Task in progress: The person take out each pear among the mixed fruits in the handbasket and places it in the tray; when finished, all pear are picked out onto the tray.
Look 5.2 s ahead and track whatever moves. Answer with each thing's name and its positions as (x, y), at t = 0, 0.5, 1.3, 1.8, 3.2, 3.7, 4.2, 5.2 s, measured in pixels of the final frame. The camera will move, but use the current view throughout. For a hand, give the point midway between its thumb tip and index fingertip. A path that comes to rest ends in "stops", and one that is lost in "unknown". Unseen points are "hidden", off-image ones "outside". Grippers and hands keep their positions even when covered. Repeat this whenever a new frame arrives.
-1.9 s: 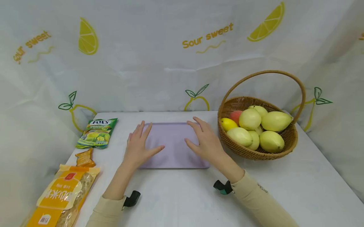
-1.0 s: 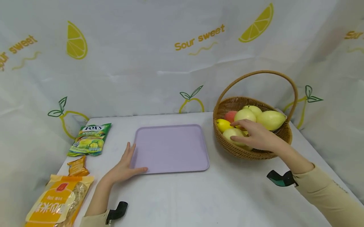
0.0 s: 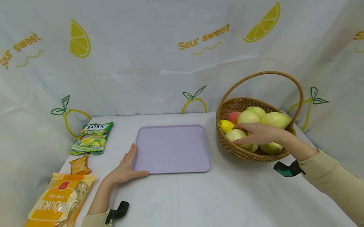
pale yellow-green pear: (237, 137) (238, 135) (236, 125) (214, 123) (167, 136) (161, 135) (155, 133) (147, 131)
right hand: (238, 136) (240, 134) (238, 120) (216, 119) (170, 134) (164, 132) (159, 130) (151, 128)

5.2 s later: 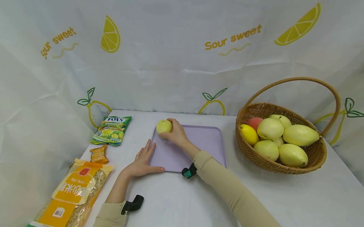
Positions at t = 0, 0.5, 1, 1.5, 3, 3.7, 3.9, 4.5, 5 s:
right hand: (168, 126) (173, 130) (181, 142) (190, 155) (234, 169) (265, 138) (272, 131) (281, 121) (283, 126)

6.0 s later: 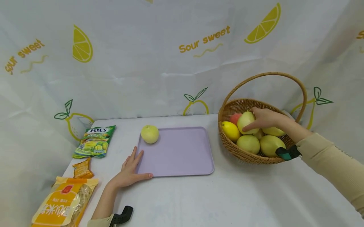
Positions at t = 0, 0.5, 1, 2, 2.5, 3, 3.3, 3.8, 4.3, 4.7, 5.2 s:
pale yellow-green pear: (248, 123) (248, 121) (248, 121) (231, 125) (216, 127) (202, 132) (196, 135) (190, 137) (183, 135) (176, 133) (172, 132)
right hand: (252, 121) (252, 118) (251, 117) (234, 122) (219, 125) (205, 130) (199, 133) (194, 135) (186, 134) (179, 133) (176, 132)

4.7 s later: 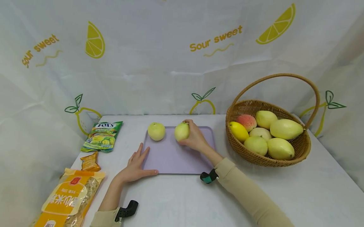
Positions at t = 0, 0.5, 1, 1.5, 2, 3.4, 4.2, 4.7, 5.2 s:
right hand: (186, 132) (183, 131) (182, 131) (182, 130) (185, 132) (209, 148) (236, 148) (254, 133) (258, 136)

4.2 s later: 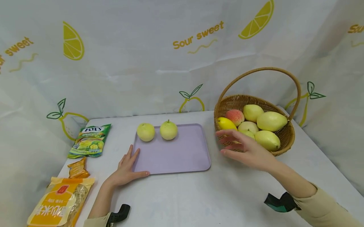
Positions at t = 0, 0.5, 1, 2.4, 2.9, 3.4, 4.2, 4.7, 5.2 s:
pale yellow-green pear: (246, 136) (246, 136) (246, 136) (242, 140) (243, 140) (243, 137) (242, 132) (242, 128) (239, 126)
right hand: (225, 144) (241, 128) (246, 131) (248, 141) (248, 140) (247, 136) (246, 130) (245, 127) (245, 122)

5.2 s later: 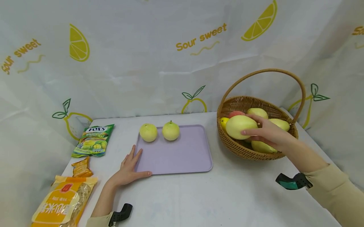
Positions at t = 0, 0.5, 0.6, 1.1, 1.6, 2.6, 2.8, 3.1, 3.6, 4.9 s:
pale yellow-green pear: (241, 127) (236, 123) (234, 124) (222, 123) (204, 131) (193, 134) (193, 134) (194, 133) (193, 131) (192, 131)
right hand: (247, 124) (243, 121) (241, 121) (226, 121) (208, 129) (198, 132) (198, 132) (198, 130) (198, 128) (203, 134)

